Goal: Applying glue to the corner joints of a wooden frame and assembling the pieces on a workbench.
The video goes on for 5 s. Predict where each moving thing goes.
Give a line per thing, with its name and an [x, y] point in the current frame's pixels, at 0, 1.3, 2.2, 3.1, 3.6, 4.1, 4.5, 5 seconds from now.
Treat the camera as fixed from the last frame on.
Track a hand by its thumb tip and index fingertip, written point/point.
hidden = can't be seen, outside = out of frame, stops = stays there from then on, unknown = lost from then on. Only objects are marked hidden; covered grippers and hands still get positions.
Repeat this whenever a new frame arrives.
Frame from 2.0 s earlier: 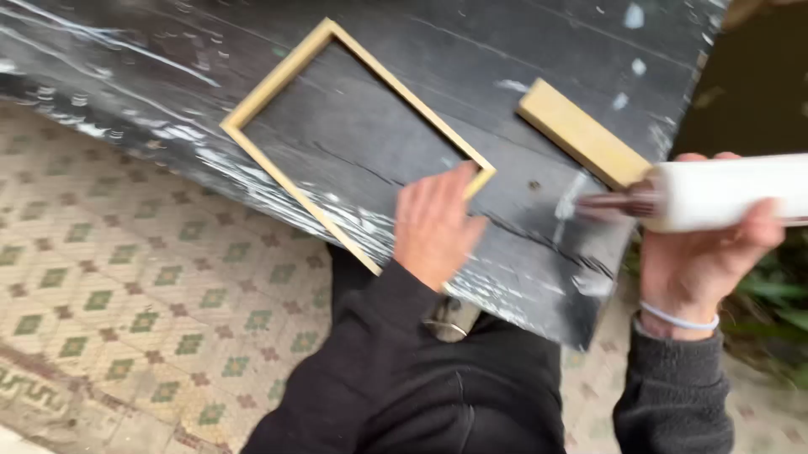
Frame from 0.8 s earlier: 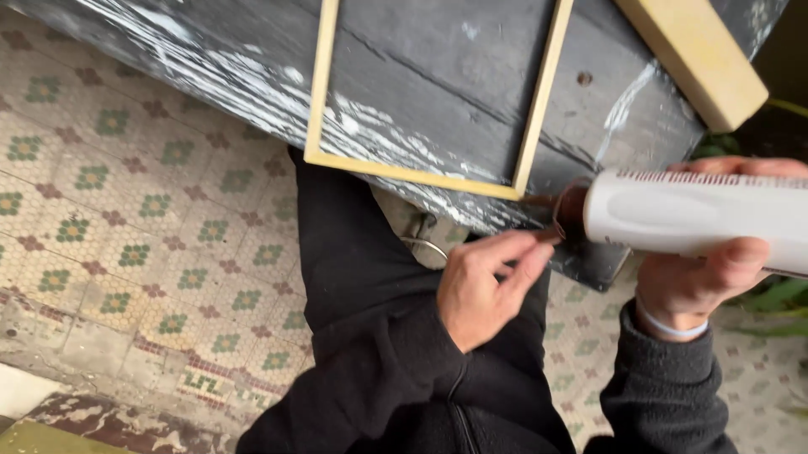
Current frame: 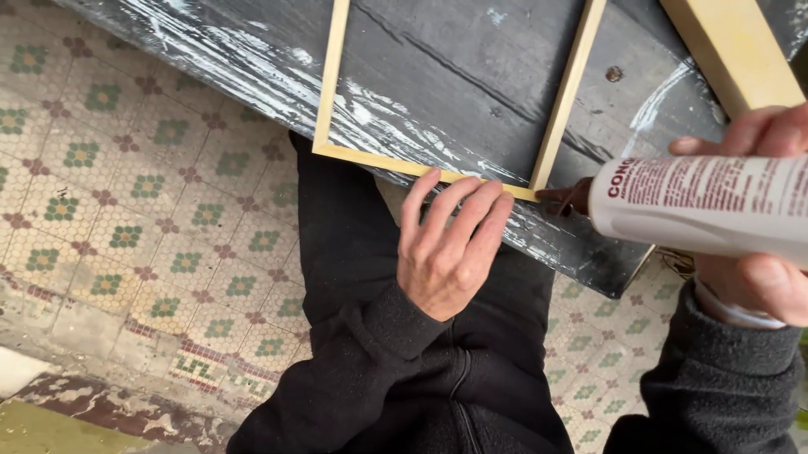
rectangular wooden frame: [452, 57] [454, 70] [451, 77] [449, 70] [475, 8] [486, 57] stops
white glue bottle with brown nozzle: [701, 204] [688, 206] [670, 216] [757, 185] [805, 168] [184, 127] outside outside
left hand: [496, 216]/[503, 195] [508, 211]/[510, 188] [503, 206]/[513, 190] [499, 204]/[511, 184] [567, 247]/[570, 188] [232, 162]/[138, 60] outside [472, 232]/[490, 207]
right hand: [730, 260]/[742, 185] [793, 259]/[753, 179] [738, 307]/[714, 173] unknown

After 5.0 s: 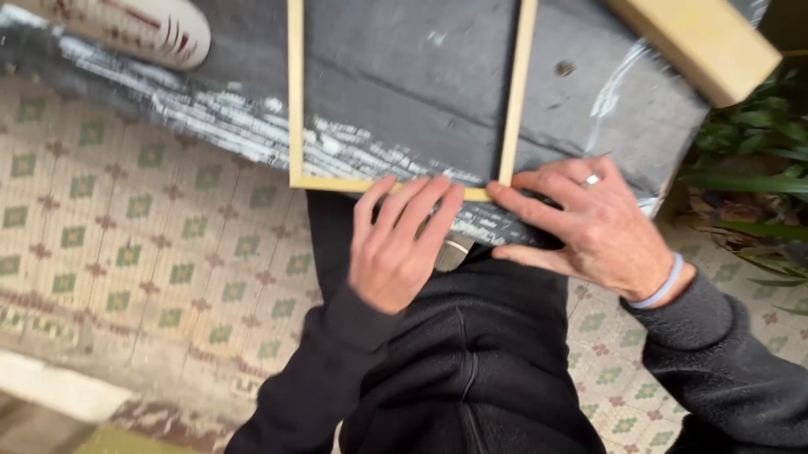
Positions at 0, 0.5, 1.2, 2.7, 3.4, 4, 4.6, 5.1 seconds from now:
rectangular wooden frame: [409, 69] [409, 68] [479, 91] [372, 111] [367, 101] [366, 103] [380, 94] [407, 125]
left hand: [434, 217]/[442, 191] [436, 207]/[451, 183] [521, 181]/[534, 132] [448, 238]/[465, 217] [477, 237]/[480, 210] [475, 237]/[479, 213] [485, 238]/[484, 211] [563, 187]/[558, 147]
right hand: [501, 261]/[493, 191] [534, 272]/[538, 220] [751, 295]/[768, 225] [541, 285]/[521, 236] [525, 286]/[509, 228] [537, 283]/[516, 229] [546, 284]/[530, 243] [656, 282]/[659, 257]

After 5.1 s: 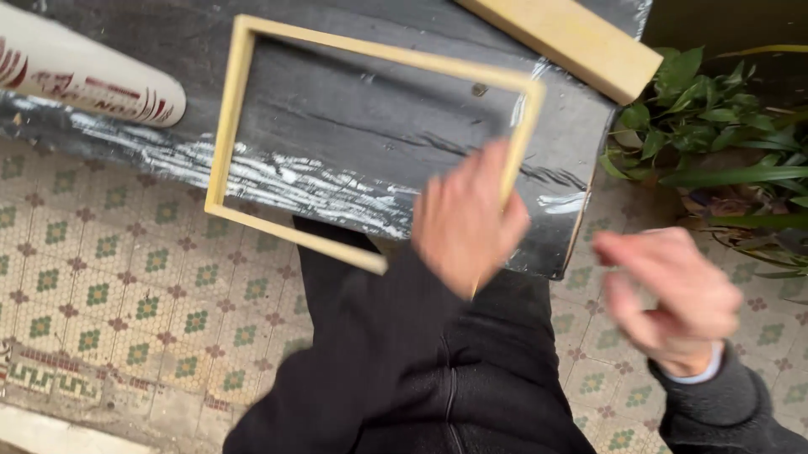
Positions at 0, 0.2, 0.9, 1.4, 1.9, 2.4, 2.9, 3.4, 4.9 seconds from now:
rectangular wooden frame: [369, 151] [376, 156] [345, 130] [350, 131] [366, 104] [366, 104] [366, 104] [359, 143] [365, 154]
white glue bottle with brown nozzle: [78, 73] [78, 73] [78, 73] [78, 73] [78, 73] [259, 189] [656, 218] [565, 191] [490, 207]
left hand: [509, 191]/[499, 156] [475, 270]/[483, 236] [390, 245]/[391, 217] [397, 244]/[388, 212] [111, 112]/outside [311, 272]/[218, 156] [559, 364]/[567, 316] [431, 261]/[434, 233] [433, 256]/[439, 232]
right hand: [603, 269]/[597, 243] [687, 241]/[679, 208] [487, 258]/[458, 219] [497, 262]/[500, 212] [509, 315]/[514, 334] [502, 308]/[419, 250] [688, 236]/[689, 160] [599, 197]/[614, 123] [550, 274]/[519, 188]

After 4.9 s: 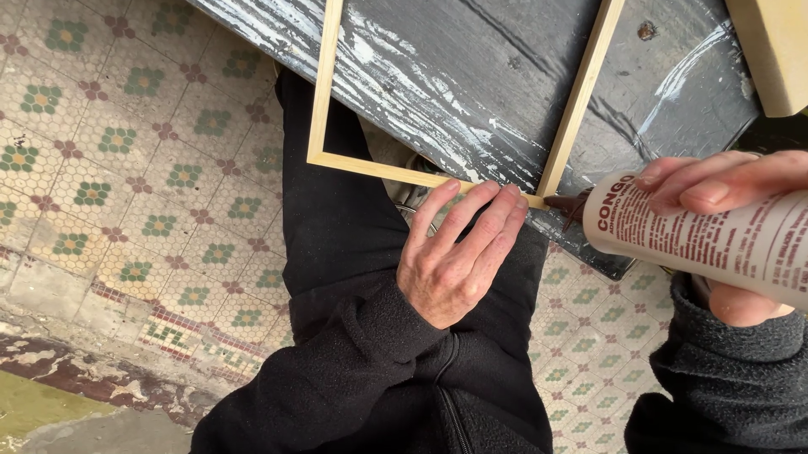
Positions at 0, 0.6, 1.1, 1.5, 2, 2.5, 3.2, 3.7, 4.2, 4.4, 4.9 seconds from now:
rectangular wooden frame: [454, 63] [453, 60] [483, 15] [483, 15] [483, 15] [476, 13] [483, 9] outside [469, 167] [462, 193] [493, 78]
white glue bottle with brown nozzle: [701, 230] [708, 243] [752, 206] hidden outside hidden hidden hidden hidden hidden hidden
left hand: [502, 229]/[522, 204] [501, 228]/[521, 203] [622, 361]/[626, 206] [362, 278]/[38, 67] outside [435, 195]/[433, 182] [517, 224]/[545, 188] outside [537, 303]/[599, 262] [520, 312]/[573, 272] [451, 241]/[499, 215]
right hand: [717, 324]/[724, 207] [735, 309]/[781, 201] outside/[717, 146] [458, 344]/[424, 236] [562, 267]/[585, 218] [557, 269]/[572, 219] [596, 294]/[614, 247] [629, 286]/[674, 243] [734, 294]/outside [697, 300]/outside [774, 291]/[788, 239]

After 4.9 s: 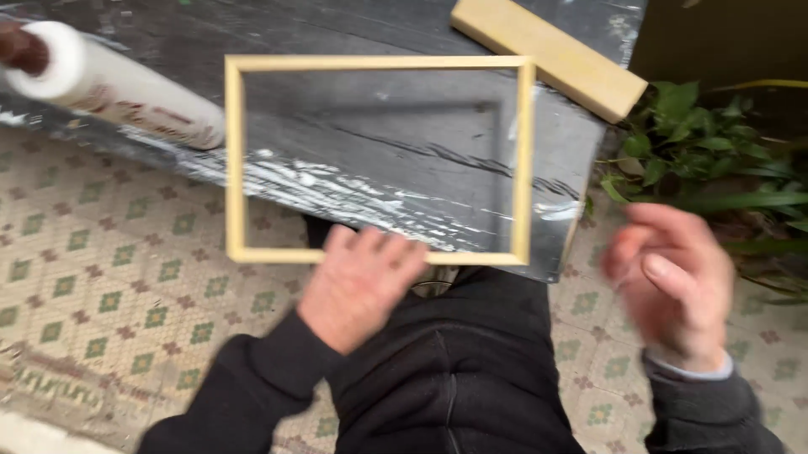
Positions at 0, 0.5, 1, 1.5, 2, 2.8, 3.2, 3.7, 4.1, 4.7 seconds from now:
rectangular wooden frame: [379, 159] [394, 118] [369, 121] [360, 125] [364, 126] [379, 116] [379, 116] [387, 122] [326, 134] [269, 274]
white glue bottle with brown nozzle: [114, 88] [114, 88] [114, 88] [114, 88] [114, 88] [114, 88] [77, 110] [674, 265] [677, 241] [566, 201]
left hand: [386, 271]/[413, 244] [367, 212]/[384, 199] [398, 222]/[410, 202] [402, 215]/[415, 197] [404, 215]/[418, 197] [252, 186]/[166, 162] [171, 113]/[60, 87] [434, 255]/[449, 209] [386, 255]/[398, 233] [388, 295]/[363, 298]
right hand: [652, 248]/[649, 204] [519, 285]/[501, 245] [484, 268]/[467, 231] [484, 261]/[460, 223] [495, 276]/[473, 247] [519, 286]/[496, 254] [498, 289]/[488, 339] [739, 292]/[660, 237] [759, 279]/[710, 200] [658, 214]/[594, 146]

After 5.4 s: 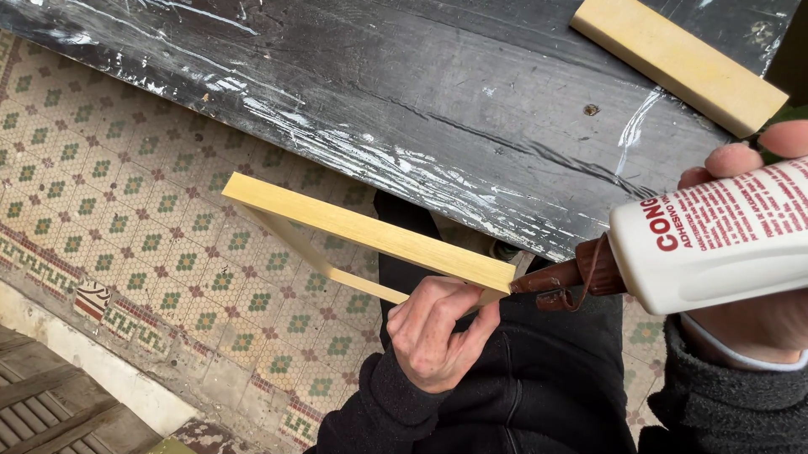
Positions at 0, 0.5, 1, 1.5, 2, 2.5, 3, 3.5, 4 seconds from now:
rectangular wooden frame: [369, 252] [365, 252] [362, 253] [363, 254] [359, 255] [357, 261] [331, 255] [274, 273] [281, 267]
white glue bottle with brown nozzle: [713, 240] [713, 241] [709, 242] [708, 246] [704, 251] [706, 248] [720, 130] outside outside
left hand: [495, 289]/[476, 289] [495, 288]/[475, 286] [493, 287]/[475, 287] [494, 287]/[476, 288] [491, 286]/[474, 287] [492, 287]/[475, 290] [455, 287]/[439, 289] [349, 286]/[325, 295] [339, 286]/[315, 294]
right hand: outside/[768, 171] outside/[775, 178] outside/[771, 176] [799, 248]/[760, 210] [788, 253]/[752, 222] [793, 246]/[746, 204] [714, 189]/[706, 107] outside [344, 10]/[315, 1]

